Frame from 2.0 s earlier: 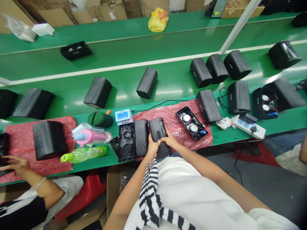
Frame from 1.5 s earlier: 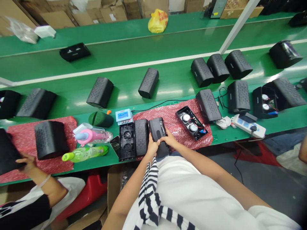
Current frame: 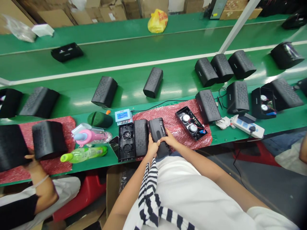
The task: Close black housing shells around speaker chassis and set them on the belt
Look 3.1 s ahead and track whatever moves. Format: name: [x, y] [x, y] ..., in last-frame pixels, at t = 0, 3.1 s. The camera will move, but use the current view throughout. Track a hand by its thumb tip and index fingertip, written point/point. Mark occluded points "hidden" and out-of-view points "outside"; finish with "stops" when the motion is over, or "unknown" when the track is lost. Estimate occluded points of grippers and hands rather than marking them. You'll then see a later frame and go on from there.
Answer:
black speaker with closed housing: [159, 136] [191, 72]
left hand: [161, 139]/[152, 132] [178, 133]/[176, 133]
right hand: [161, 139]/[160, 128] [201, 109]/[209, 107]

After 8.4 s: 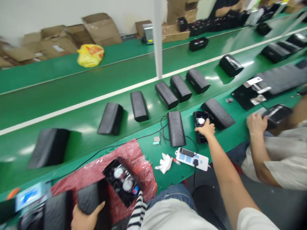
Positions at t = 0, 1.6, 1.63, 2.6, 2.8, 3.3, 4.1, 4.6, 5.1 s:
black speaker with closed housing: [94, 201] [101, 206] [100, 207] stops
speaker chassis with two drivers: [202, 126] [145, 162] stops
left hand: [103, 201]/[77, 206] outside outside outside outside outside outside outside outside
right hand: [195, 129]/[209, 119] outside outside outside outside outside outside outside outside

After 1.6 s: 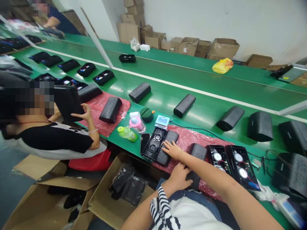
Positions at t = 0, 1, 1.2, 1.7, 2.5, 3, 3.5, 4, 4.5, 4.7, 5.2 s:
black housing shell: [154, 144] [180, 162] [203, 178] [224, 191] [151, 152] [141, 192] [131, 170] hidden hidden hidden hidden
black housing shell: hidden [157, 142] [157, 142] [157, 142] [157, 142] [157, 142] [157, 142] [155, 144] [175, 176] [193, 187] [220, 188]
left hand: [192, 179]/[193, 165] [172, 161]/[169, 160] [194, 171]/[190, 168] [217, 180]/[211, 177] [150, 162]/[146, 157] [141, 199]/[136, 196] [132, 160]/[129, 160] [145, 153]/[144, 153] [155, 171]/[152, 165] [174, 177]/[172, 170] [196, 176]/[192, 169]
right hand: [169, 152]/[161, 148] [205, 182]/[199, 174] [226, 189]/[209, 186] [249, 198]/[230, 194] [228, 190]/[218, 186] [200, 193]/[199, 188] [189, 198]/[188, 194] [191, 193]/[188, 187] [211, 172]/[200, 166] [219, 176]/[206, 168] [256, 193]/[236, 178]

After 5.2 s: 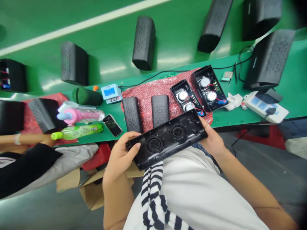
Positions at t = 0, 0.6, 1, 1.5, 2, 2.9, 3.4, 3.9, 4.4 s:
black speaker with closed housing: [161, 111] [161, 111] [161, 113] [159, 112] [159, 111] [159, 111] [159, 111] [156, 115] [151, 117]
black housing shell: [167, 139] [202, 133] [210, 90] [207, 82] [205, 82] [205, 82] [208, 84] [208, 88] [219, 85]
left hand: [139, 142]/[138, 135] [164, 123]/[175, 115] [170, 109]/[158, 90] [168, 112]/[150, 102] [168, 112]/[150, 102] [169, 112]/[151, 101] [168, 111]/[150, 102] [160, 113]/[143, 103] [149, 115]/[139, 107]
right hand: [204, 122]/[191, 115] [250, 137]/[207, 138] [218, 113]/[214, 94] [205, 98]/[222, 80] [203, 98]/[220, 80] [202, 99]/[219, 81] [213, 78]/[230, 57] [211, 87]/[210, 81] [224, 86]/[215, 86]

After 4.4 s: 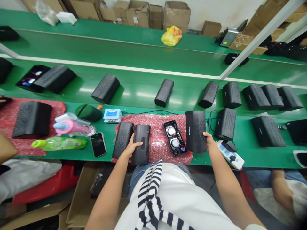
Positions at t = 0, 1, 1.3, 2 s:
speaker chassis with two drivers: [195, 132] [157, 145] stops
black housing shell: [198, 131] [158, 145] [156, 145] [155, 146]
left hand: [142, 142]/[134, 133] [137, 146]/[134, 141] [138, 150]/[134, 142] [138, 150]/[134, 141]
right hand: [201, 133]/[196, 130] [151, 147]/[166, 137] unknown

